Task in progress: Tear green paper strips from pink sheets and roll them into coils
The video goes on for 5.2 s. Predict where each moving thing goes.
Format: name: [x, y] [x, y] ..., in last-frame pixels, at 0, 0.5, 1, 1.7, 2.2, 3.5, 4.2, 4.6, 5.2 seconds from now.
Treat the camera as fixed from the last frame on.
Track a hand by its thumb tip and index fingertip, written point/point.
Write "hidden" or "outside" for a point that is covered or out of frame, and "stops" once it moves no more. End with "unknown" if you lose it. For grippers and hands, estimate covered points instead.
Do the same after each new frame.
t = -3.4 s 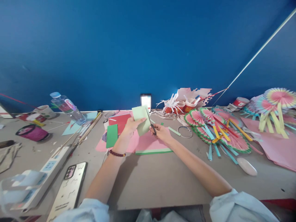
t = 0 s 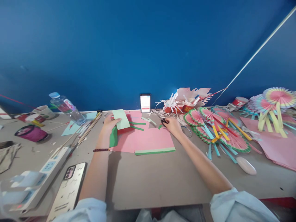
black-handled scissors: [164, 121] [169, 120] stops
pink sheet with green border: [154, 141] [154, 141] [157, 143] [161, 146] [163, 150] [167, 167] [161, 151] [159, 148] [156, 144]
light green paper strip: [168, 149] [168, 149] [168, 149] [176, 151] [178, 150] [174, 146] [176, 148] [176, 148] [168, 151]
light green paper strip: [173, 131] [173, 131] [173, 131] [173, 131] [172, 130] [171, 129] [168, 126] stops
right hand: [162, 123]/[164, 125] [169, 123]/[169, 123] [169, 123]/[169, 123] [169, 123]/[169, 122] [172, 132]/[174, 131] [169, 128]/[168, 127] [168, 126]/[166, 123] [170, 129]/[169, 128] [173, 149]/[174, 149]

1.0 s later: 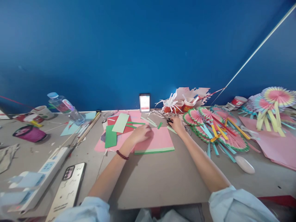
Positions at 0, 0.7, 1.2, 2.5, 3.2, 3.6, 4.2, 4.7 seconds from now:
pink sheet with green border: [156, 143] [160, 146] [162, 150] [166, 167] [160, 151] [159, 147] [155, 144] [154, 145]
light green paper strip: [167, 148] [175, 151] [178, 150] [174, 146] [176, 148] [175, 147] [167, 151] [155, 145]
light green paper strip: [172, 129] [172, 129] [171, 130] [171, 129] [167, 126] stops
right hand: [168, 123]/[169, 122] [169, 122]/[168, 122] [172, 132]/[173, 130] [168, 127]/[168, 127] [167, 126]/[165, 123] [169, 129]/[168, 128] [172, 148]/[173, 149] [158, 146]/[160, 146]

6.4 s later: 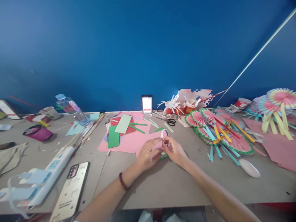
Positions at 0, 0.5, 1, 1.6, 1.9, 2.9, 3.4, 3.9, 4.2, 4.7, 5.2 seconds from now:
light green paper strip: [157, 148] [157, 148] [156, 148] [154, 144] [153, 142] [155, 140] [156, 142] stops
thin tape roll: [165, 136] [163, 137] [163, 138] [164, 138] [167, 140] [167, 145] stops
left hand: [158, 151]/[163, 151] [158, 150]/[162, 150] [159, 152]/[164, 151] [156, 144]/[157, 146] [155, 142]/[155, 144] [151, 138]/[152, 141] [155, 141]/[158, 143] [157, 143]/[159, 144] stops

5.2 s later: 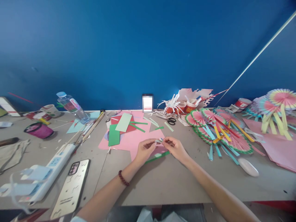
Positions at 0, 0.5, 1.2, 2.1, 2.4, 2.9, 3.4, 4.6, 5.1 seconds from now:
light green paper strip: [158, 142] [157, 142] [151, 138] [153, 137] [156, 139] [157, 140] [157, 141] stops
left hand: [158, 143]/[159, 141] [156, 141]/[157, 141] [152, 136]/[150, 138] [152, 136]/[152, 137] [156, 139]/[156, 140] [156, 140]/[157, 141] [157, 140]/[158, 141] [157, 140]/[157, 145] [159, 141]/[159, 145]

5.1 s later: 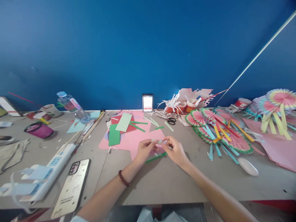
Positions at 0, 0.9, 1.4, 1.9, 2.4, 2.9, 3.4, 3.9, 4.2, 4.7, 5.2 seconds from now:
thin tape roll: [166, 145] [167, 145] [166, 145] [165, 145] [165, 143] [165, 143] [163, 138] [164, 141] stops
left hand: [159, 140]/[159, 144] [158, 140]/[159, 143] [162, 145]/[159, 146] [164, 148]/[161, 148] [163, 146]/[161, 149] [163, 146]/[162, 150] [160, 144]/[159, 145] [160, 144]/[159, 145] [160, 144]/[160, 145] [161, 146]/[161, 148] [160, 146]/[161, 149]
right hand: [162, 143]/[162, 143] [164, 146]/[162, 142] [164, 148]/[162, 144] [164, 148]/[161, 145] [165, 147]/[162, 143] [166, 146]/[161, 142] [164, 145]/[160, 142] [162, 145]/[159, 139] [163, 145]/[158, 138] [164, 146]/[159, 141] [164, 146]/[160, 141]

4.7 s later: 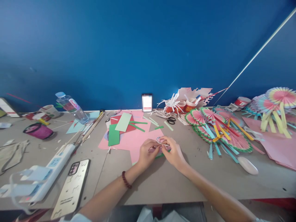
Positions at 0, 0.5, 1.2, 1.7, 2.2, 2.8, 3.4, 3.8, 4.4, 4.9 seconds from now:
light green paper strip: [156, 146] [157, 146] [153, 145] [153, 144] [159, 141] [160, 139] [158, 143] [159, 143] stops
thin tape roll: [164, 142] [164, 142] [177, 132] stops
left hand: [160, 145]/[161, 147] [160, 146]/[161, 148] [159, 142]/[159, 144] [161, 143]/[160, 148] [157, 140]/[156, 145] [158, 142]/[156, 143] [160, 144]/[159, 146] [161, 145]/[161, 148] stops
right hand: [163, 146]/[159, 140] [164, 146]/[160, 141] [174, 136]/[171, 136] [159, 143]/[160, 145] [164, 138]/[165, 138] [165, 138]/[166, 138] [162, 143]/[158, 143] [162, 143]/[158, 145] [163, 143]/[159, 146] [163, 144]/[159, 147]

